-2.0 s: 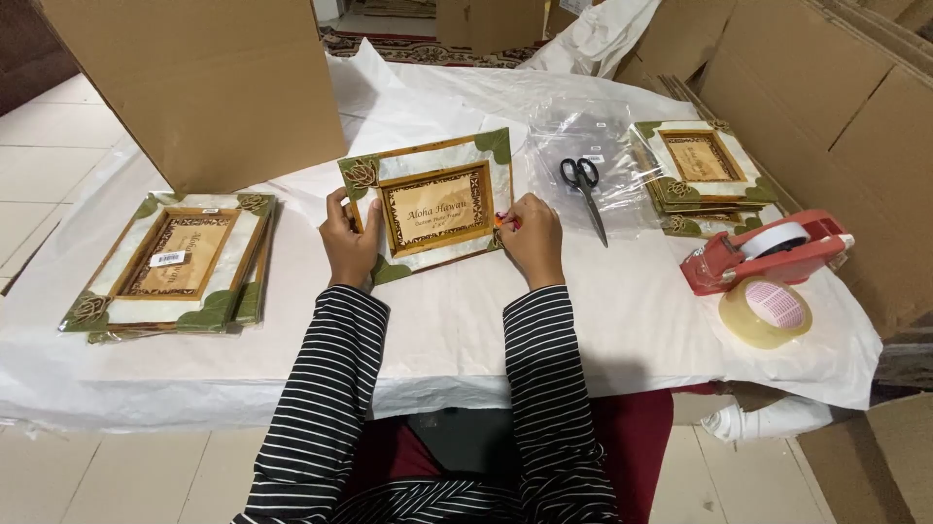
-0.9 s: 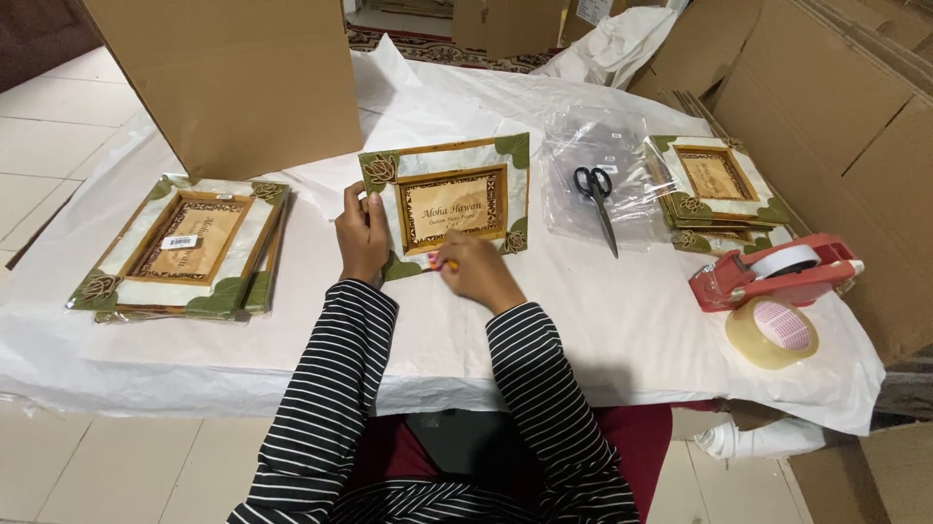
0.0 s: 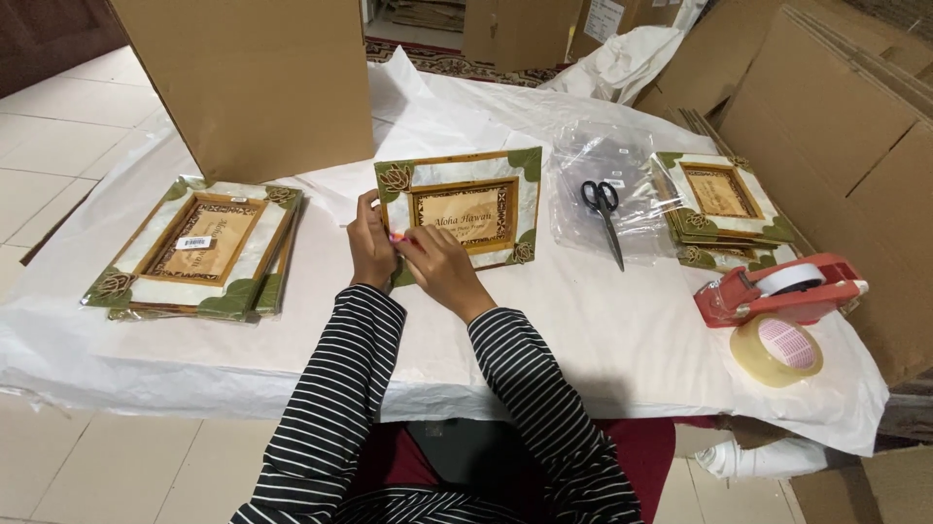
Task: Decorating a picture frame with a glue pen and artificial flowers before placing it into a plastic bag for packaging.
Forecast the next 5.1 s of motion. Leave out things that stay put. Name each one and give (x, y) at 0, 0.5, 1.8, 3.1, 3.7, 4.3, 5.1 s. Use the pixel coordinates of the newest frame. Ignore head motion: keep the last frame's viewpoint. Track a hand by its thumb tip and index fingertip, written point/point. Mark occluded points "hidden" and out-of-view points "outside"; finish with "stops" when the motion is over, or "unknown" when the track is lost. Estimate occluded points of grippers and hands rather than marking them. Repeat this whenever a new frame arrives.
small pink and orange cloth: (399, 239) (403, 236) (410, 203) (447, 179) (512, 174) (518, 178) (517, 218)
left hand: (373, 213)/(389, 195) (376, 221)/(385, 194) (380, 220)/(387, 194) (410, 203)/(392, 192) stops
right hand: (405, 248)/(399, 249) (399, 235)/(399, 235) (417, 208)/(408, 204) (437, 202)/(444, 163) (487, 197)/(514, 162) (500, 209)/(522, 172) (495, 241)/(526, 214)

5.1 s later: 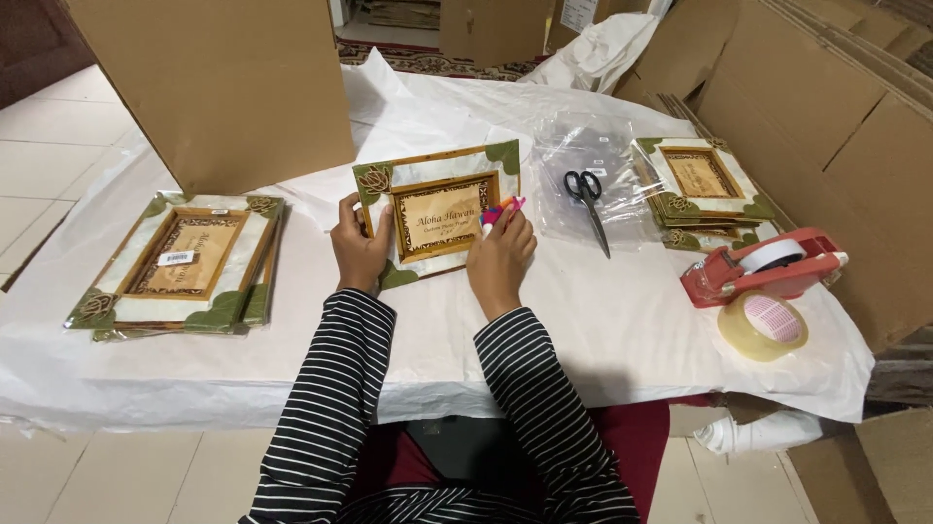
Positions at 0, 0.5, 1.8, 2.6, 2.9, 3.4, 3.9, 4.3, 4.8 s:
small pink and orange cloth: (500, 213) (492, 217) (513, 225) (477, 251) (439, 261) (395, 268) (371, 215) (378, 224) (379, 205)
left hand: (391, 204)/(369, 195) (388, 204)/(369, 195) (390, 203)/(368, 196) (388, 205)/(367, 196) (379, 203)/(368, 195) (355, 213)/(364, 197) (356, 218)/(365, 195) stops
right hand: (480, 237)/(508, 208) (459, 233)/(506, 208) (522, 232)/(522, 216) (484, 252)/(485, 252) (444, 264)/(442, 257) (402, 274)/(403, 272) (380, 216)/(377, 214) (376, 228)/(376, 228) (383, 213)/(382, 212)

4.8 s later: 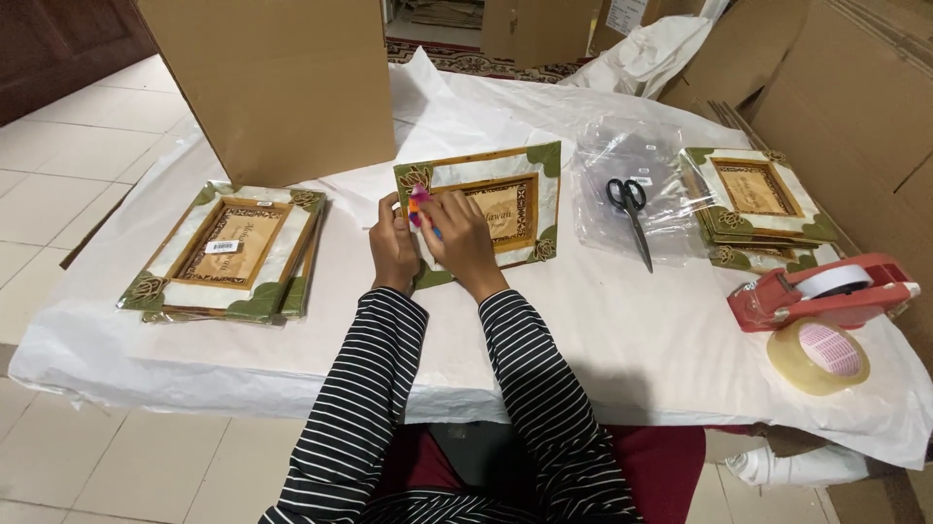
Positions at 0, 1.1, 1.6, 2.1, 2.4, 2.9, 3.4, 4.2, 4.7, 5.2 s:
green and white Aloha Hawaii picture frame: (481, 213) (480, 215) (481, 214) (482, 214) (487, 215) (489, 216) (491, 218) (490, 217) (496, 222) (496, 231)
small pink and orange cloth: (420, 205) (517, 163) (503, 170) (536, 166) (561, 156) (521, 168) (517, 175) (544, 165) (589, 153) (592, 169)
left hand: (397, 222)/(406, 197) (429, 207)/(409, 195) (433, 206)/(408, 194) (443, 208)/(408, 191) (451, 214)/(413, 193) (453, 218)/(414, 196) (453, 219)/(415, 197) (453, 217)/(416, 196) (456, 225)/(421, 202) (445, 230)/(416, 209)
right hand: (424, 214)/(422, 213) (503, 186)/(522, 153) (496, 185)/(505, 154) (549, 187)/(535, 161) (563, 172)/(561, 150) (531, 185)/(519, 173) (525, 192)/(512, 173) (551, 178)/(537, 164) (581, 180)/(584, 145) (581, 197)/(586, 161)

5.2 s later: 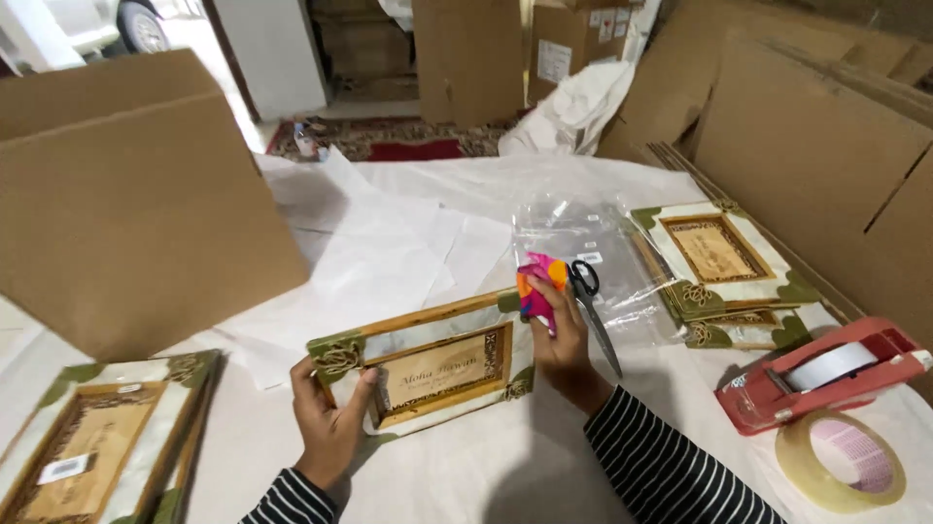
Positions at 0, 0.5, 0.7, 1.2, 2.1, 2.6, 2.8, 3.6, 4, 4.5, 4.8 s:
green and white Aloha Hawaii picture frame: (434, 368) (445, 363) (446, 360) (443, 356) (423, 342) (414, 339) (407, 336) (382, 325) stops
small pink and orange cloth: (539, 285) (501, 321) (489, 316) (396, 345) (383, 327) (438, 289) (446, 282) (450, 276) (395, 365) (409, 387) (434, 372)
left hand: (370, 379)/(332, 356) (366, 373)/(337, 345) (366, 357)/(346, 331) (357, 358)/(343, 330) (346, 347)/(329, 323) (332, 335)/(317, 313) (323, 328)/(307, 308) (293, 322)/(283, 303) (285, 325)/(285, 305) stops
right hand: (533, 317)/(530, 280) (506, 341)/(498, 314) (496, 345)/(487, 310) (420, 356)/(396, 336) (405, 351)/(388, 324) (449, 309)/(444, 286) (459, 303)/(456, 282) (457, 299)/(447, 264) (412, 363)/(382, 346) (424, 374)/(410, 372) (454, 365)/(439, 361)

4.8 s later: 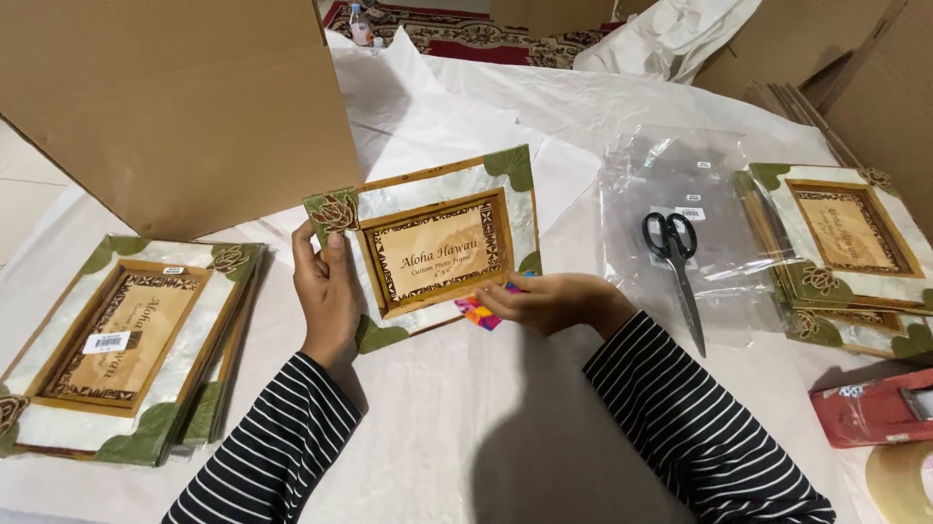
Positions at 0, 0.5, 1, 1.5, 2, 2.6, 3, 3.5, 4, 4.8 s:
green and white Aloha Hawaii picture frame: (436, 252) (449, 259) (469, 265) (478, 268) (482, 270) (472, 273) (442, 253) (437, 261) (452, 255) (451, 259)
small pink and orange cloth: (484, 309) (426, 335) (403, 313) (408, 316) (471, 243) (536, 181) (504, 210) (487, 258) (432, 317) (498, 248)
left hand: (325, 238)/(330, 221) (321, 257)/(343, 229) (355, 304)/(391, 248) (391, 299)/(402, 261) (429, 296)/(402, 273) (412, 285)/(393, 265) (359, 231)/(351, 225) (375, 229)/(359, 225) (375, 243)/(360, 236) (393, 257)/(359, 238)
right hand: (507, 305)/(490, 298) (455, 329)/(427, 324) (415, 344)/(401, 291) (414, 370)/(412, 321) (472, 302)/(490, 219) (533, 213)/(545, 168) (513, 239)/(510, 206) (499, 270)/(502, 263) (461, 337)/(444, 306) (522, 234)/(522, 259)

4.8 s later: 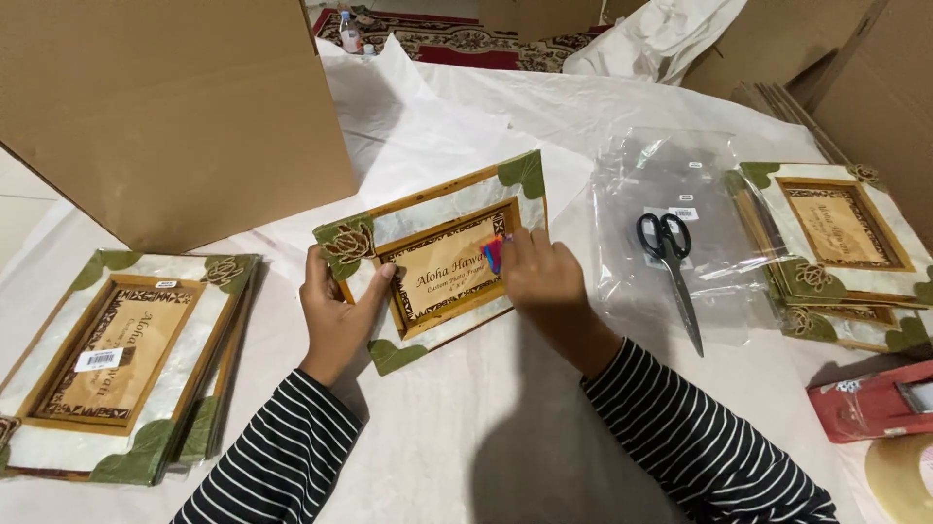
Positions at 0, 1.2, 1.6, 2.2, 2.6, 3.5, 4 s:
green and white Aloha Hawaii picture frame: (448, 268) (469, 277) (463, 272) (460, 274) (464, 276) (476, 279) (479, 281)
small pink and orange cloth: (494, 255) (433, 333) (448, 315) (503, 269) (502, 245) (442, 331) (470, 300)
left hand: (390, 267)/(354, 249) (439, 327)/(383, 276) (422, 296)/(375, 256) (412, 295)/(371, 254) (432, 310)/(389, 267) (460, 342)/(403, 285) (434, 329)/(426, 299)
right hand: (518, 241)/(518, 265) (437, 320)/(443, 321) (450, 310)/(452, 306) (519, 272)/(504, 247) (510, 243)/(501, 238) (456, 334)/(450, 333) (471, 305)/(477, 307)

